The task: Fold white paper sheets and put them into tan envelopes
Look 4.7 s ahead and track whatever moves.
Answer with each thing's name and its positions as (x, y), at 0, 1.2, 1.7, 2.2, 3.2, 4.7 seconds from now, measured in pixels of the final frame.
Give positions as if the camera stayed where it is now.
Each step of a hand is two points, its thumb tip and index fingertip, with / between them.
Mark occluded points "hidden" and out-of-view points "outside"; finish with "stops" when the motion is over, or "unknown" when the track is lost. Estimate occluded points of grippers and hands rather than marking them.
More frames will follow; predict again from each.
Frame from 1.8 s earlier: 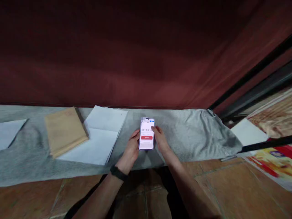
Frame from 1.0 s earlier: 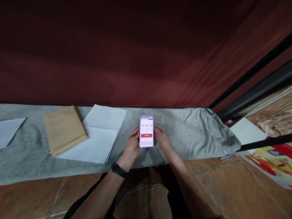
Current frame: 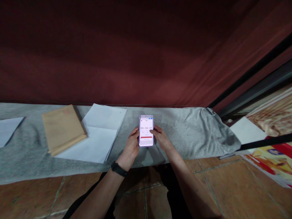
smartphone: (146, 131) (172, 127) (176, 127) stops
creased white paper sheet: (97, 131) (98, 131) (99, 130) (102, 129) (143, 138) (143, 139)
left hand: (143, 131)/(141, 128) (116, 137)/(113, 132) (113, 135)/(115, 138) (115, 131)/(113, 134) (138, 137)/(136, 128) (136, 134)/(132, 126)
right hand: (150, 131)/(149, 128) (175, 124)/(174, 126) (180, 121)/(178, 126) unknown

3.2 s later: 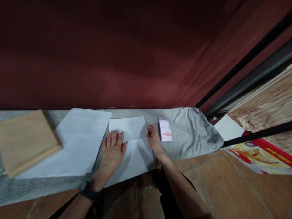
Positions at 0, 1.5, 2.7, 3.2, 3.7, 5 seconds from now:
creased white paper sheet: (129, 145) (129, 146) (133, 146) (137, 136) (128, 145) (128, 144)
right hand: (148, 134)/(148, 126) (141, 138)/(145, 129) (149, 138)/(149, 130) (150, 132)/(152, 122) (149, 131)/(151, 121) (138, 143)/(135, 134)

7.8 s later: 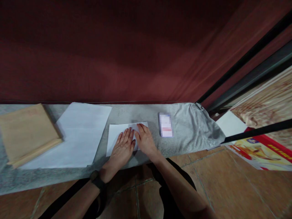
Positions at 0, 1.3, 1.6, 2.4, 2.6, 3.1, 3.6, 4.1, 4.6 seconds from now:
creased white paper sheet: (129, 137) (129, 136) (129, 138) (123, 138) (113, 135) (131, 128) (128, 138) stops
left hand: (133, 143)/(133, 132) (127, 143)/(128, 131) (122, 136)/(119, 127) (115, 127)/(111, 129) (102, 117)/(104, 120) (118, 134)/(117, 127) (110, 135)/(112, 123) (130, 136)/(128, 127) (123, 138)/(117, 128)
right hand: (136, 132)/(136, 125) (129, 143)/(130, 132) (132, 144)/(134, 132) (126, 157)/(124, 142) (135, 141)/(129, 133) (137, 139)/(135, 141) (134, 137)/(131, 130) (133, 136)/(132, 127) (140, 136)/(145, 126)

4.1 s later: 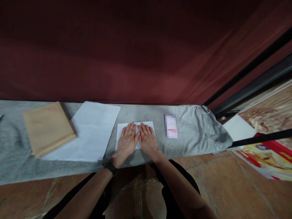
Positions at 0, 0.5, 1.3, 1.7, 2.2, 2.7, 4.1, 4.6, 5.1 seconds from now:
left hand: (138, 135)/(136, 126) (131, 137)/(125, 127) (133, 137)/(130, 127) (130, 137)/(126, 127) (130, 137)/(125, 127) (133, 138)/(131, 127) (132, 142)/(130, 130) (138, 146)/(140, 135) (139, 146)/(141, 136)
right hand: (140, 135)/(139, 126) (146, 135)/(151, 125) (142, 135)/(146, 125) (150, 135)/(154, 127) (152, 135)/(152, 136) (153, 134)/(152, 134) (141, 136)/(145, 126) (140, 137)/(140, 128) (142, 137)/(143, 127)

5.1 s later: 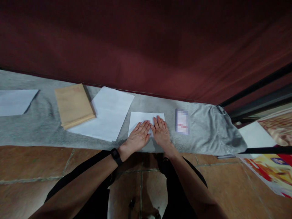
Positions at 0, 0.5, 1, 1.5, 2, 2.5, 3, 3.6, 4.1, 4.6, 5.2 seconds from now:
left hand: (149, 135)/(150, 126) (150, 136)/(150, 126) (150, 137)/(150, 126) (148, 135)/(148, 124) (144, 127)/(145, 117) (144, 123)/(141, 114) (144, 125)/(138, 115) (147, 127)/(148, 118) (144, 127)/(141, 116) (146, 127)/(142, 117) (146, 128)/(146, 118)
right hand: (152, 127)/(154, 119) (152, 127)/(154, 118) (153, 127)/(154, 118) (152, 127)/(154, 118) (149, 121)/(149, 116) (152, 123)/(156, 115) (161, 126)/(164, 119) (149, 126)/(150, 118) (155, 126)/(160, 117) (163, 125)/(164, 124) (162, 126)/(161, 124)

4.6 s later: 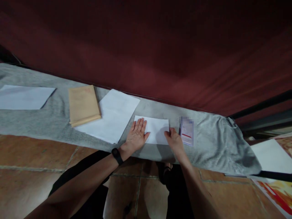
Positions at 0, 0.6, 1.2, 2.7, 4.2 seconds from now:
left hand: (149, 133)/(146, 122) (149, 133)/(150, 124) (149, 134)/(152, 126) (147, 127)/(145, 117) (155, 136)/(155, 126)
right hand: (167, 132)/(168, 131) (166, 133)/(165, 130) (155, 131)/(154, 124) (156, 130)/(160, 121) (165, 132)/(163, 131)

